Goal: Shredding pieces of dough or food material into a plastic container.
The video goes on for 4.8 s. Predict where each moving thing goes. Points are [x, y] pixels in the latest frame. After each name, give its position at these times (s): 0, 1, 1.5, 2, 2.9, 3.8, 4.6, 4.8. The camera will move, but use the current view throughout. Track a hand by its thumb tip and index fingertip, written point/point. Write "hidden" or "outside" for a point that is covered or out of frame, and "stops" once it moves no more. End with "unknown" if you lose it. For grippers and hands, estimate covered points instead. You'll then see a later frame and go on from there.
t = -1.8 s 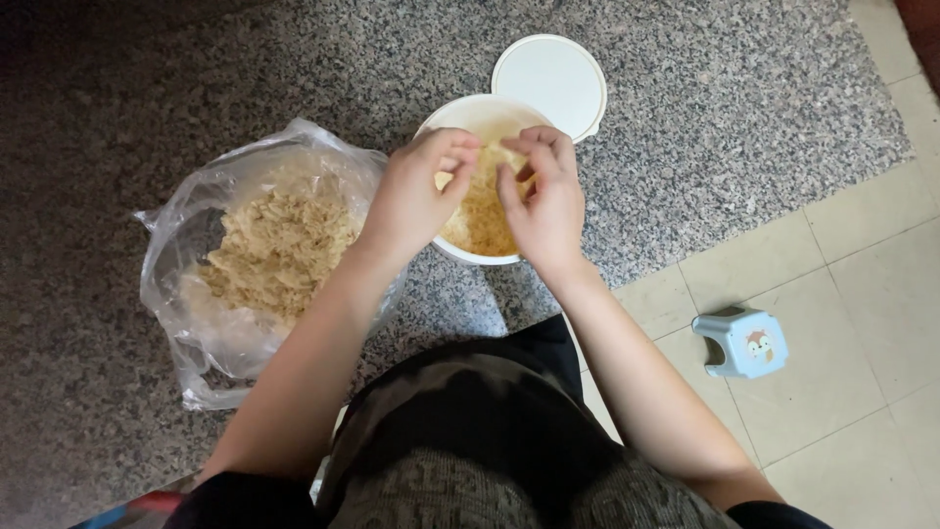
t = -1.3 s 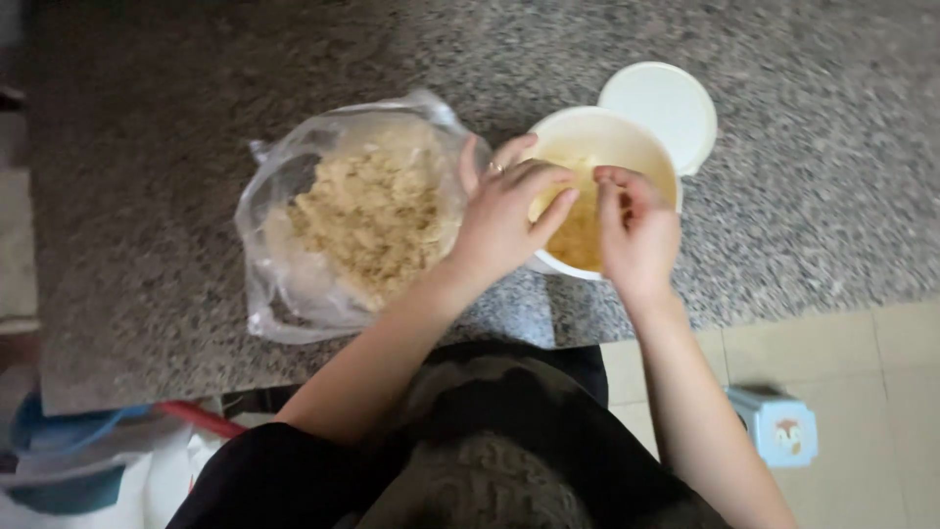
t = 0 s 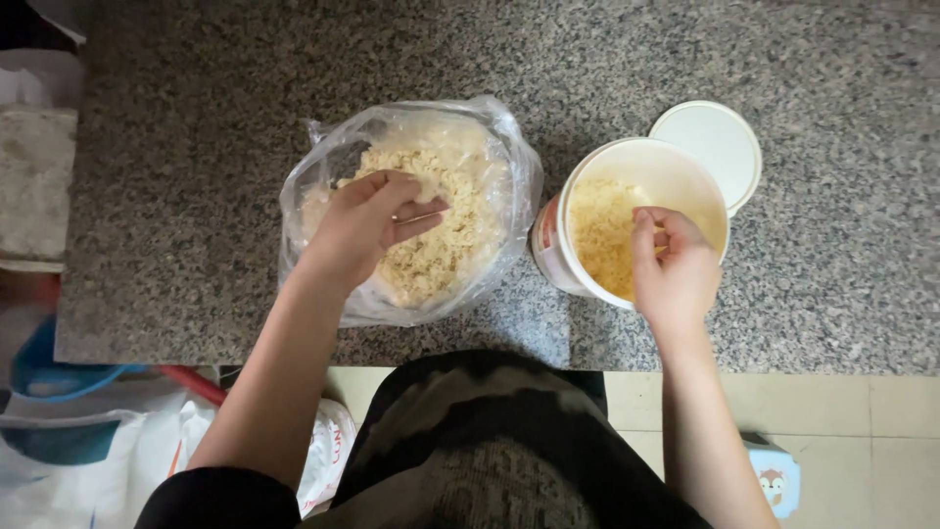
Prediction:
clump of pale shredded meat: [429, 193] [642, 182] [661, 216] [659, 198] [657, 195] [650, 209] stops
left hand: [413, 188]/[415, 189] [644, 179]/[653, 162] [674, 203]/[669, 206] [667, 197]/[667, 205] [664, 203]/[663, 209] [659, 218]/[661, 215] [668, 209]/[663, 207] [668, 213]/[664, 209]
right hand: [643, 221]/[638, 218] [698, 208]/[693, 206] [691, 211]/[688, 196] [696, 214]/[687, 209] [727, 223]/[719, 214] [674, 207]/[672, 202] [685, 211]/[683, 207] [674, 212]/[677, 210]

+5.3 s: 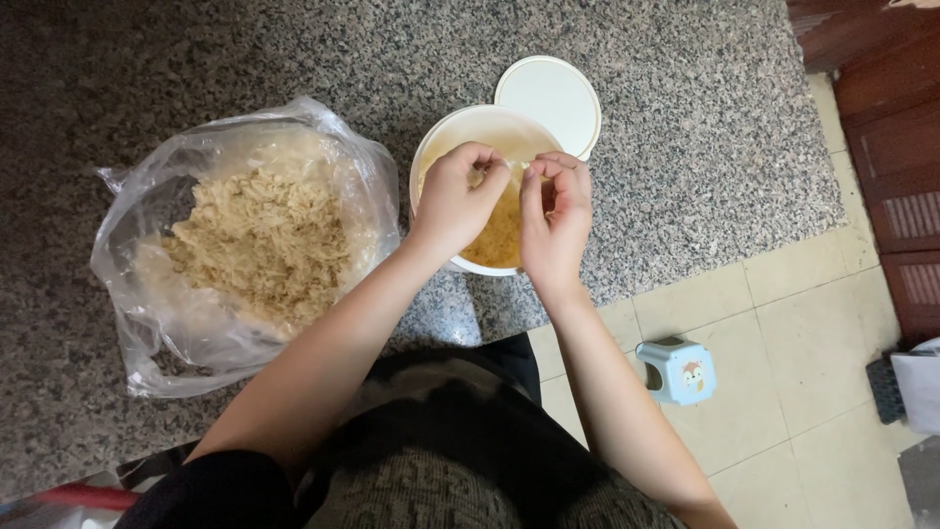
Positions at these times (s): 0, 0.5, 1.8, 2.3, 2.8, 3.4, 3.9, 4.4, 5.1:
left hand: [506, 171]/[506, 167] [514, 174]/[514, 170] [513, 171]/[511, 171] [503, 161]/[510, 158] [477, 123]/[497, 131] [470, 132]/[475, 124] [501, 167]/[507, 144] stops
right hand: [532, 168]/[526, 170] [522, 170]/[520, 172] [520, 169]/[520, 169] [552, 166]/[539, 174] [527, 169]/[518, 169] [487, 191]/[501, 184] [530, 164]/[524, 168] [524, 171]/[529, 165] [552, 168]/[547, 166]

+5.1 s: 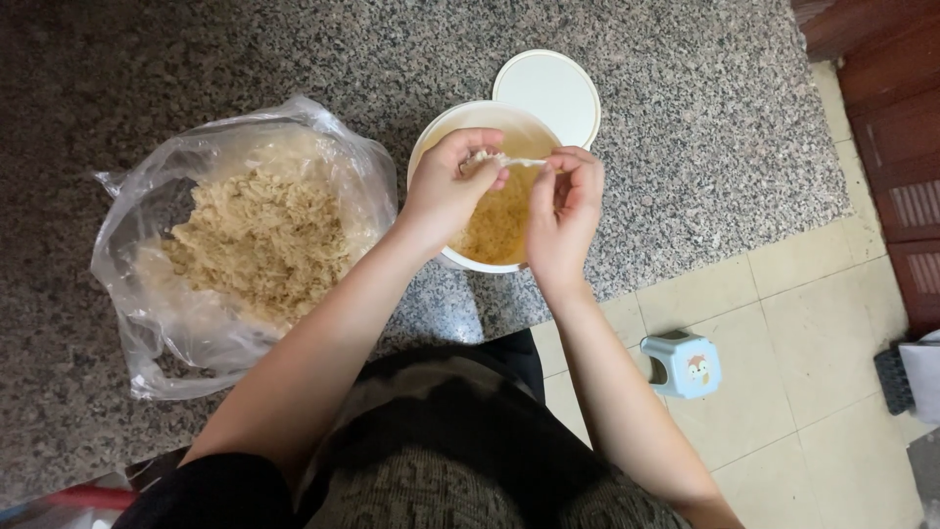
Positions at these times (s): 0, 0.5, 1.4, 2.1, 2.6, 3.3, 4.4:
left hand: [497, 162]/[498, 137] [513, 164]/[516, 156] [513, 173]/[510, 174] [513, 171]/[508, 169] [508, 172]/[503, 170] [509, 175]/[505, 172] [490, 173]/[499, 140]
right hand: [549, 164]/[544, 162] [538, 162]/[532, 161] [527, 165]/[523, 155] [522, 167]/[516, 166] [535, 165]/[528, 166] [523, 170]/[520, 169] [510, 171]/[510, 171]

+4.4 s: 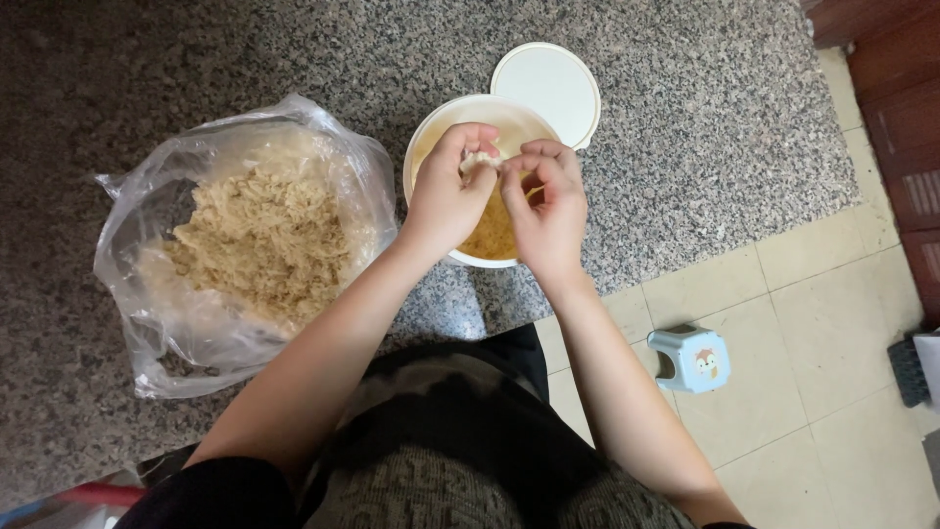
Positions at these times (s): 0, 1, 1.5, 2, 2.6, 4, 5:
clump of pale shredded meat: [479, 162] [485, 164] [485, 167] [480, 168] [476, 167] [474, 162] [496, 137]
left hand: [487, 169]/[495, 136] [505, 163]/[501, 158] [507, 170]/[501, 163] [506, 172]/[503, 164] [506, 167]/[502, 158] [497, 157]/[497, 154] [496, 147]/[501, 109]
right hand: [507, 167]/[508, 167] [516, 163]/[516, 160] [522, 162]/[518, 159] [514, 162]/[514, 161] [513, 164]/[511, 166] [551, 161]/[544, 160] [523, 158]/[527, 153]

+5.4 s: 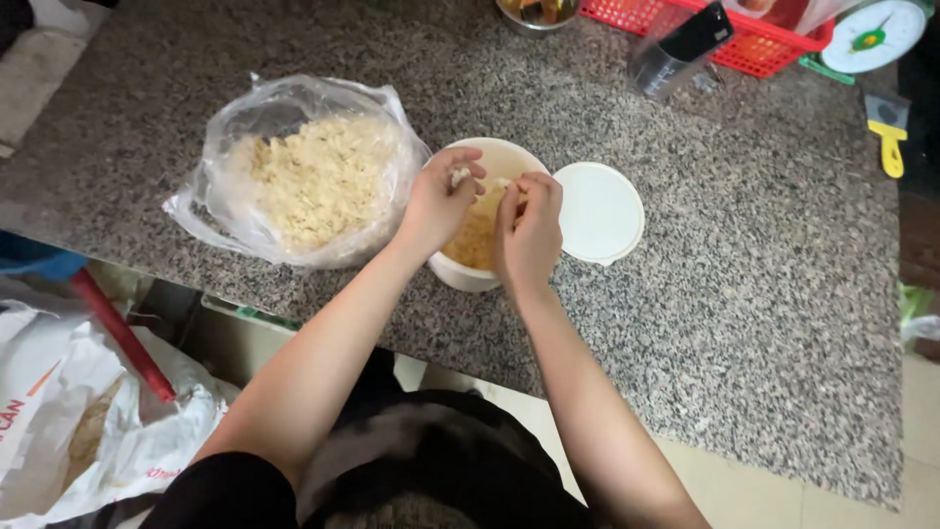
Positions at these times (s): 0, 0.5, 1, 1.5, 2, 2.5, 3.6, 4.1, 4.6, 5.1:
clump of pale shredded meat: [460, 176] [481, 214] [464, 185] [443, 198] [447, 206] [455, 194] [446, 200] [442, 201] stops
left hand: [466, 182]/[477, 154] [485, 213]/[489, 213] [470, 189]/[473, 192] [452, 195]/[455, 186] [426, 172]/[442, 161] [450, 200]/[455, 176] [455, 207]/[456, 177] [456, 203]/[461, 190] [450, 194]/[455, 187] [460, 197]/[460, 191]
right hand: [510, 183]/[513, 190] [497, 198]/[499, 193] [480, 187]/[480, 184] [489, 193]/[487, 193] [461, 217]/[462, 198] [476, 199]/[477, 199] [473, 209]/[473, 202] [475, 202]/[477, 204] [493, 194]/[492, 193] [478, 201]/[482, 193]

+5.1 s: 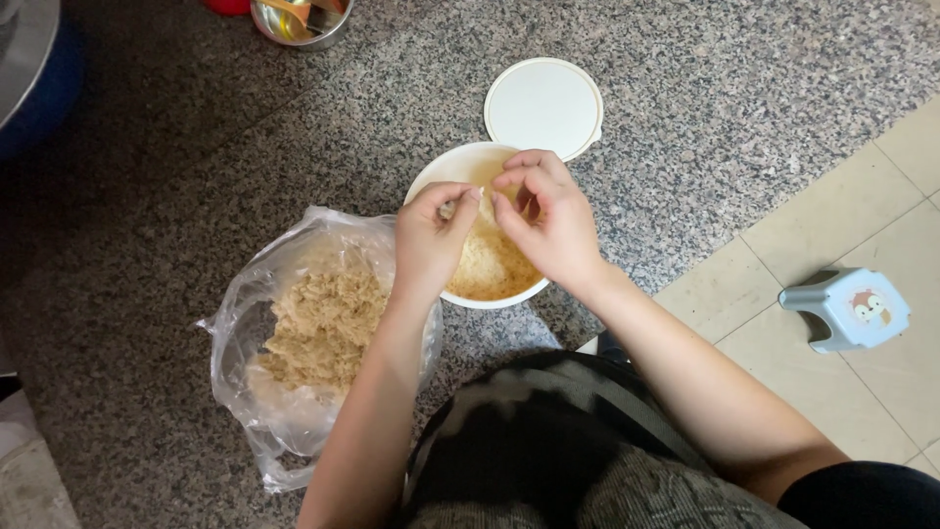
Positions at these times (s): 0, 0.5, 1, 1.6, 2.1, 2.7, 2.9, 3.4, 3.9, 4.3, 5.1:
left hand: [478, 197]/[478, 191] [473, 198]/[478, 191] [475, 194]/[471, 177] [457, 212]/[439, 152] [460, 196]/[451, 162] [470, 198]/[470, 192] [466, 197]/[470, 193] [470, 193]/[469, 185] [478, 207]/[478, 201] stops
right hand: [496, 197]/[499, 188] [510, 185]/[506, 187] [488, 202]/[486, 196] [482, 213]/[482, 196] [492, 195]/[491, 192] [497, 189]/[495, 191] [506, 181]/[504, 182] [497, 185]/[493, 183] [495, 188]/[489, 181] [489, 197]/[490, 193] [487, 203]/[489, 202]

